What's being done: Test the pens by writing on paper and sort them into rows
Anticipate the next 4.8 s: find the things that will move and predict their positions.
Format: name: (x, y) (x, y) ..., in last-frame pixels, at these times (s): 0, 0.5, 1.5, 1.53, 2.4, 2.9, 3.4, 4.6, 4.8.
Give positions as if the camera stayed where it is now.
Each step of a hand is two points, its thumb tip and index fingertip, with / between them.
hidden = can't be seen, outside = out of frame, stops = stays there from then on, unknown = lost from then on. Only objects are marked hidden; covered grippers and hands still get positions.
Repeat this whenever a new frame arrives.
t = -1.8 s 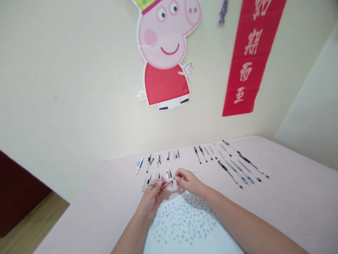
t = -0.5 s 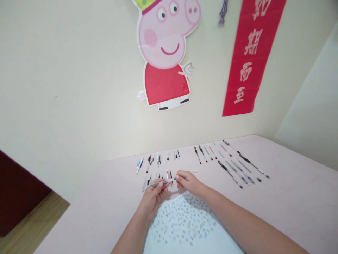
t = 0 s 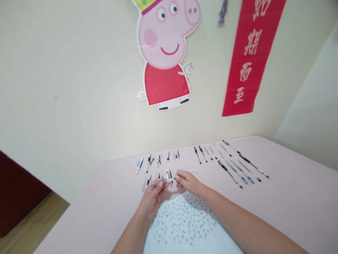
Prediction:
translucent grey pen with black end: (163, 182) (163, 182) (174, 206) (174, 206) (189, 222) (188, 228) stops
left hand: (164, 182)/(164, 180) (164, 182)/(164, 180) (176, 195)/(174, 200) (176, 195)/(175, 201) (174, 191)/(175, 198) stops
right hand: (174, 177)/(178, 183) (174, 177)/(178, 185) (175, 194)/(163, 188) (175, 194)/(164, 188) (177, 234)/(175, 237) (186, 244)/(179, 248) stops

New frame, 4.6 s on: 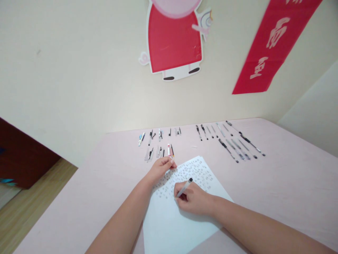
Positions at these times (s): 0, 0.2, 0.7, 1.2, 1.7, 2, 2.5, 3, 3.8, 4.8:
translucent grey pen with black end: (184, 188) (183, 189) (184, 189) (183, 189) (183, 190) (184, 189) (185, 180) (181, 166) (175, 162) (172, 160)
left hand: (176, 161)/(176, 167) (176, 161)/(176, 167) (176, 161)/(176, 167) (176, 161)/(176, 167) (175, 161)/(176, 167) (175, 161)/(176, 167) (175, 161)/(176, 167) (174, 162)/(175, 150) (174, 163)/(180, 158) (172, 162)/(176, 158)
right hand: (182, 199)/(177, 201) (182, 199)/(177, 201) (182, 200)/(177, 202) (183, 200)/(177, 202) (183, 200)/(179, 202) (182, 200)/(179, 202) (177, 194)/(178, 194) (178, 175)/(183, 183) (193, 154)/(191, 157) (198, 150)/(194, 148)

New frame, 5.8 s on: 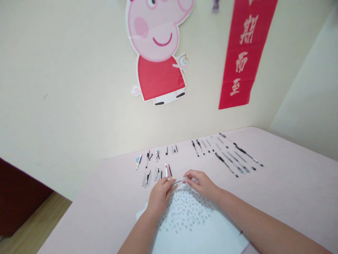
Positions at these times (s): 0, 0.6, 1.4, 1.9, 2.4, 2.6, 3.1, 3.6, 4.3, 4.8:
translucent grey pen with black end: (173, 183) (174, 184) (168, 181) (169, 183) (174, 190) (173, 188) (170, 185) (183, 171) (218, 167) hidden
left hand: (173, 186)/(177, 181) (171, 186)/(176, 180) (171, 183)/(173, 184) (171, 181)/(173, 184) (176, 186)/(175, 195) (177, 187)/(177, 194) (176, 185)/(177, 188) (176, 186)/(178, 186) (177, 186)/(179, 190) (177, 186)/(179, 190)
right hand: (186, 180)/(184, 180) (185, 182)/(184, 184) (186, 178)/(185, 186) (183, 188)/(180, 188) (181, 196)/(174, 181) (180, 199)/(173, 181) (181, 196)/(176, 190) (189, 182)/(184, 174) (223, 171)/(221, 171) unknown

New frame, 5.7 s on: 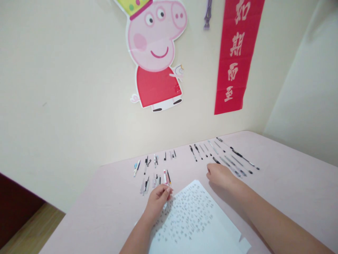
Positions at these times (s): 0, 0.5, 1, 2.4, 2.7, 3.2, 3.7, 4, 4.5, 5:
short black ink refill: (168, 176) (168, 176) (168, 176) (168, 176) (168, 176) (168, 176) (171, 176) (173, 177) (170, 168) (167, 169)
left hand: (171, 188)/(172, 194) (166, 183)/(166, 189) (156, 181)/(164, 189) (164, 187)/(166, 185) (165, 185)/(166, 185) (163, 182)/(164, 186) (162, 181)/(161, 187) (162, 181)/(163, 184) (159, 182)/(160, 181) (156, 185)/(157, 182)
right hand: (211, 172)/(210, 174) (195, 180)/(193, 183) (173, 183)/(170, 180) (172, 186)/(167, 182) (172, 182)/(166, 174) (165, 191)/(158, 178) (174, 180)/(175, 179) (177, 181)/(177, 180) (174, 173)/(172, 171) (171, 170)/(171, 171)

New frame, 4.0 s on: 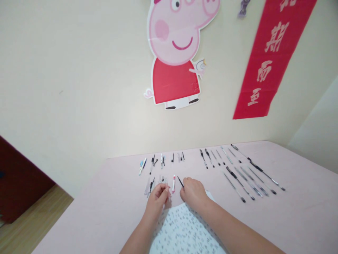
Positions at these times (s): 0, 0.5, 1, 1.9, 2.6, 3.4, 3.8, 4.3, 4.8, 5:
white and pink pen barrel: (174, 183) (174, 183) (174, 183) (174, 183) (174, 183) (179, 182) (180, 181) (182, 174) (183, 176) (181, 178)
short black ink refill: (181, 183) (179, 173) (177, 174) (174, 183) (171, 186) (169, 185) stops
left hand: (170, 186)/(170, 190) (167, 186)/(167, 186) (163, 189)/(164, 186) (165, 189)/(166, 188) (167, 190)/(169, 188) (165, 190)/(166, 187) stops
right hand: (185, 187)/(184, 186) (183, 179)/(180, 176) (181, 176)/(180, 177) (182, 174)/(176, 180) (174, 182)/(169, 184) (175, 194)/(175, 191) (183, 188)/(179, 187) (186, 170)/(183, 172) stops

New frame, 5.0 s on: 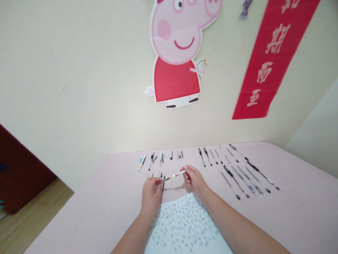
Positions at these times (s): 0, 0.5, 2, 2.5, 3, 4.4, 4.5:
right hand: (184, 166)/(181, 171) (177, 174)/(176, 176) (176, 179)/(175, 176) (176, 178)/(176, 173) (176, 176)/(178, 180) (178, 173)/(179, 177) (178, 173)/(181, 178)

